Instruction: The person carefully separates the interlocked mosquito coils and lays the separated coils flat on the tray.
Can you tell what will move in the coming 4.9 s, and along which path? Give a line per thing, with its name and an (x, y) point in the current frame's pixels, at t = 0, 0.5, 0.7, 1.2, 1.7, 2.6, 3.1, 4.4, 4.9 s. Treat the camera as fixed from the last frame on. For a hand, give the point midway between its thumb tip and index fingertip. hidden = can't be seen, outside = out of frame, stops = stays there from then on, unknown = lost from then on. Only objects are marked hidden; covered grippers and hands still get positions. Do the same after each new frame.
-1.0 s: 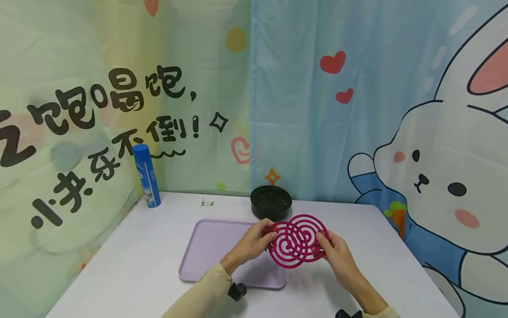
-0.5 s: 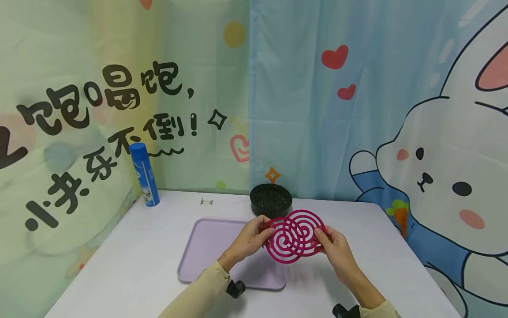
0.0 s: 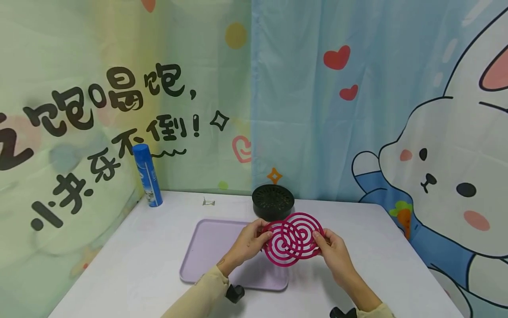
magenta spiral mosquito coil: (283, 244) (279, 244) (280, 246) (280, 245) (277, 244) (274, 240) (273, 239) (268, 239) (262, 237)
left hand: (278, 229) (276, 229) (277, 230) (276, 230) (275, 229) (273, 230) (271, 228) (266, 231) (259, 229)

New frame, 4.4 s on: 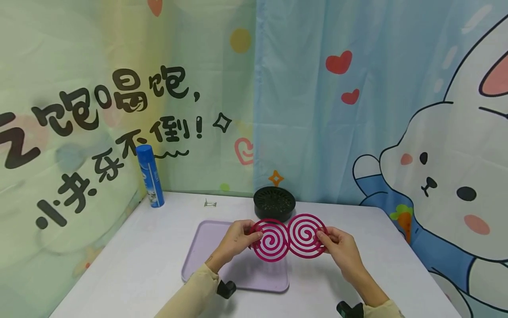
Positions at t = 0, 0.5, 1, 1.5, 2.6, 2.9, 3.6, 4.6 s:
magenta spiral mosquito coil: (270, 240) (264, 238) (258, 239) (249, 239) (232, 247) (229, 248) (223, 250) (222, 249)
magenta spiral mosquito coil: (307, 235) (309, 235) (302, 239) (293, 239) (280, 245) (280, 246) (277, 247) (268, 251)
left hand: (268, 232) (261, 231) (256, 231) (248, 230) (231, 239) (228, 240) (221, 241) (237, 249)
right hand: (322, 228) (324, 228) (317, 232) (307, 232) (295, 237) (295, 238) (291, 239) (286, 240)

